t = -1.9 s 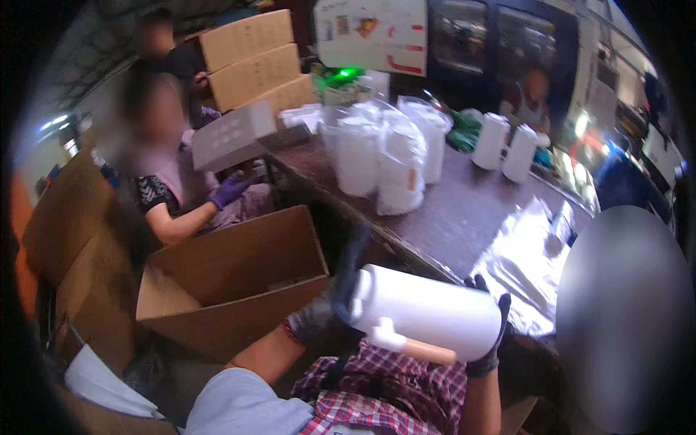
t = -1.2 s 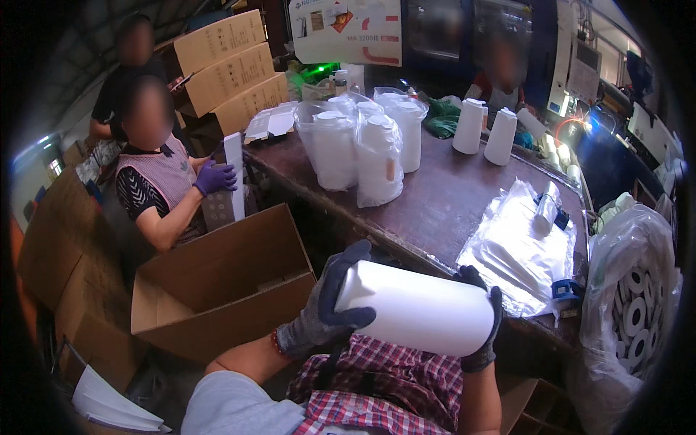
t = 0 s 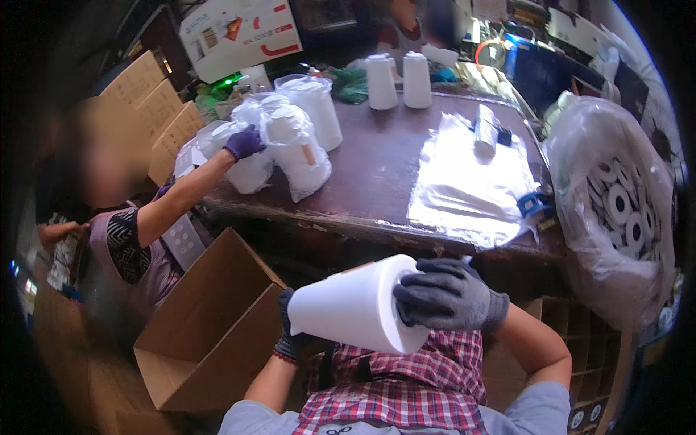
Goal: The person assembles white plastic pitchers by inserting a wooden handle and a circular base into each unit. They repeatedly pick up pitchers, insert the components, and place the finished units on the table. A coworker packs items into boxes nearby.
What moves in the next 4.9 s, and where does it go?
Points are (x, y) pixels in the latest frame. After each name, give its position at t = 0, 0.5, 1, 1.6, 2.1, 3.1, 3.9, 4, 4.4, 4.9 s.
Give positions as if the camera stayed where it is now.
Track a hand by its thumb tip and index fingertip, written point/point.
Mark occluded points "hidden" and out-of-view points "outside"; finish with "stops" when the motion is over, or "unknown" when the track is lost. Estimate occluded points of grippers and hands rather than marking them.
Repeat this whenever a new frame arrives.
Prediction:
white pitcher with wooden handle: (353, 306) (379, 302) (412, 319) (391, 306) (383, 304) (383, 308) (359, 289) (353, 276) (360, 164) (312, 145)
clear plastic bag: hidden hidden hidden hidden (461, 195) (388, 270) (355, 284) (350, 272) (359, 161) (312, 143)
left hand: (288, 296)/(323, 289) (312, 327)/(314, 276) (360, 398)/(404, 408) (417, 263)/(415, 238) (399, 248)/(396, 246) (348, 316)/(348, 313) (352, 309)/(345, 298) (353, 292)/(341, 273) (344, 300)/(314, 259) (350, 241)/(334, 212)
right hand: (421, 313)/(401, 312) (446, 278)/(438, 279) (439, 293)/(431, 290) (435, 234)/(429, 233) (478, 194)/(475, 195) (427, 300)/(424, 299) (394, 317)/(397, 297) (397, 297)/(400, 281) (379, 167)/(388, 170) (308, 148)/(317, 151)

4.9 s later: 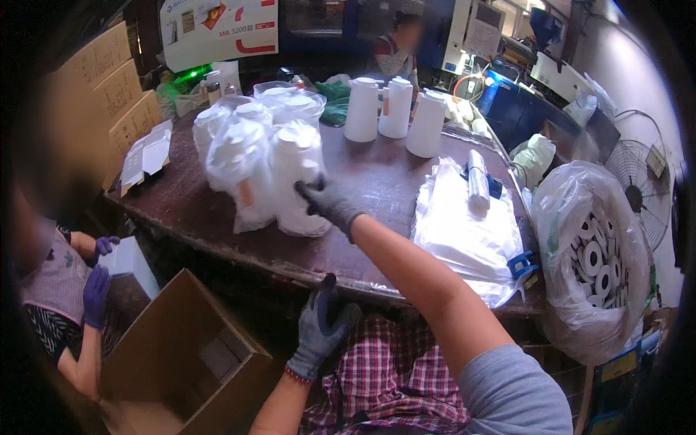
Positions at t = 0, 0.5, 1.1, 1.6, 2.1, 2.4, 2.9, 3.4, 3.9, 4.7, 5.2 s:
white pitcher with wooden handle: (298, 179) (288, 169) stops
white pitcher with wooden handle: (426, 125) (423, 123) (429, 127) (402, 156) (410, 166) (399, 166) (407, 164) stops
left hand: (346, 309)/(329, 276) (338, 259)/(332, 244) (330, 260)/(323, 247) (334, 252)/(328, 239) (342, 244)/(335, 234) (343, 244)/(337, 235) (338, 246)/(333, 237) (337, 245)/(332, 238) (338, 245)/(331, 237) (338, 244)/(332, 236) (335, 249)/(329, 237)
right hand: (296, 186)/(303, 188) (429, 128)/(440, 111) (444, 118)/(444, 114) (425, 123)/(430, 122) (427, 139)/(428, 131) (428, 121)/(433, 90) (436, 145)/(453, 105) (444, 167)/(450, 138) (395, 288)/(388, 262) (391, 292)/(387, 273) (391, 297)/(385, 274)

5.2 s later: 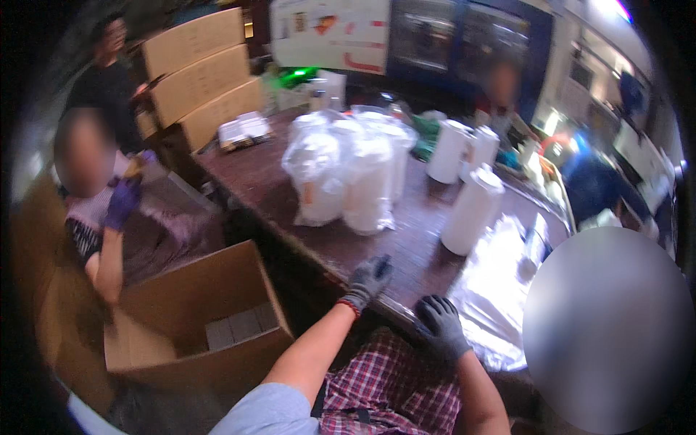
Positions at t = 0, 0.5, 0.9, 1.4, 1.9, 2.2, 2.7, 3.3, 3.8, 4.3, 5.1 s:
left hand: (385, 268)/(384, 257) (380, 267)/(379, 257) (377, 265)/(376, 256) (376, 265)/(374, 256) (374, 263)/(372, 252) (376, 261)/(374, 251) (374, 262)/(372, 252) (372, 261)/(370, 251) (374, 262)/(372, 251) (375, 262)/(374, 249) (394, 267)/(388, 256)
right hand: (418, 326)/(421, 303) (411, 326)/(413, 306) (415, 350)/(409, 322) (391, 396)/(388, 342) (376, 402)/(372, 379) (364, 416)/(362, 392) (376, 415)/(373, 390) (366, 403)/(363, 376) (361, 407)/(356, 378) (379, 400)/(373, 372) (411, 303)/(415, 283)

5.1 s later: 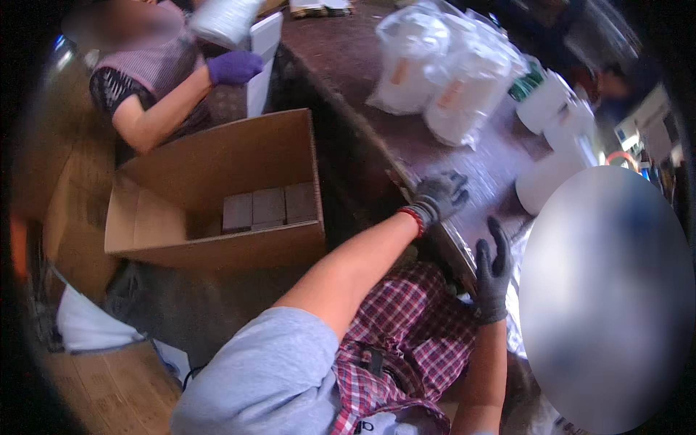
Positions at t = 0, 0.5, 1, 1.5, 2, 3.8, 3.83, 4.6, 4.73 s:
left hand: (466, 194)/(463, 179) (474, 199)/(471, 187) (477, 205)/(471, 195) (477, 203)/(470, 193) (473, 202)/(467, 193) (488, 24)/(477, 5) (485, 30)/(477, 15) (505, 40)/(500, 18) (545, 62)/(546, 36)
right hand: (482, 246)/(492, 225) (481, 247)/(487, 233) (480, 247)/(487, 234) (480, 248)/(487, 234) (479, 250)/(487, 235) (460, 246)/(475, 231) stops

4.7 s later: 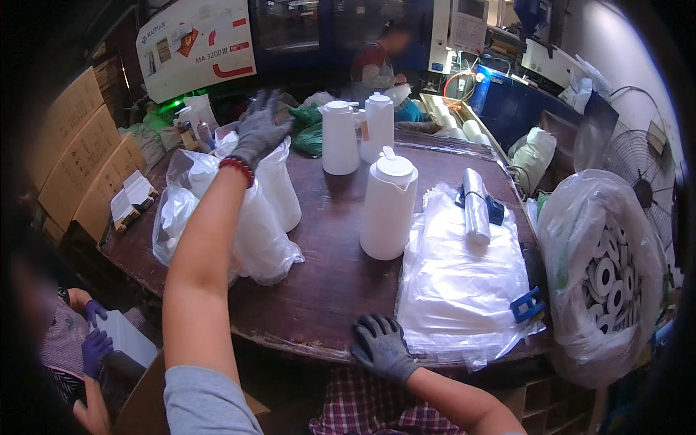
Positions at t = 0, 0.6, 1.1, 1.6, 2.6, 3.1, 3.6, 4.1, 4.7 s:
white pitcher with wooden handle: (388, 207) (388, 207) (385, 210) (381, 211) (285, 265) (284, 268) (284, 264) (279, 270) (293, 276)
left hand: (290, 120)/(276, 92) (369, 119)/(366, 97) (404, 191)/(385, 162) (412, 189)/(390, 152) (304, 233)/(288, 215) (299, 216)/(277, 181) (303, 219)/(279, 205) (300, 221)/(280, 214) (306, 248)/(294, 221)
right hand: (355, 349)/(359, 325) (351, 349)/(354, 324) (344, 345)/(349, 322) (340, 343)/(344, 322) (348, 337)/(349, 321) (351, 338)/(351, 322) (350, 339)/(350, 320) (417, 179)/(419, 153) (367, 139)/(369, 106)

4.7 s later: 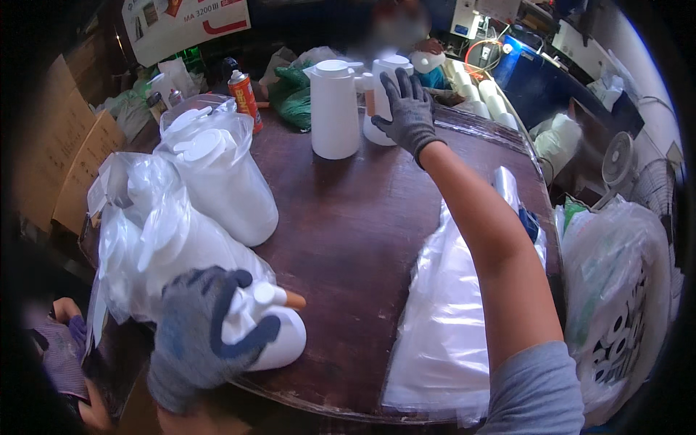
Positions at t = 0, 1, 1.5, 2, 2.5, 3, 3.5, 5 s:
white pitcher with wooden handle: (261, 332) (256, 310) (248, 361) (212, 419) outside outside outside outside
white pitcher with wooden handle: (335, 110) (336, 112) (352, 202) (362, 341) (358, 334) (327, 371) stops
white pitcher with wooden handle: (385, 100) (386, 104) (413, 177) (415, 281) (415, 270) (390, 288) stops
left hand: (267, 326)/(246, 289) (275, 343)/(249, 290) (280, 326)/(257, 293) (172, 395)/(166, 375) outside outside outside/(274, 428) outside/(277, 430)
right hand: (377, 118)/(383, 73) (365, 95)/(372, 80) (392, 168)/(398, 144) (398, 323)/(414, 286) (404, 351)/(431, 326) unknown

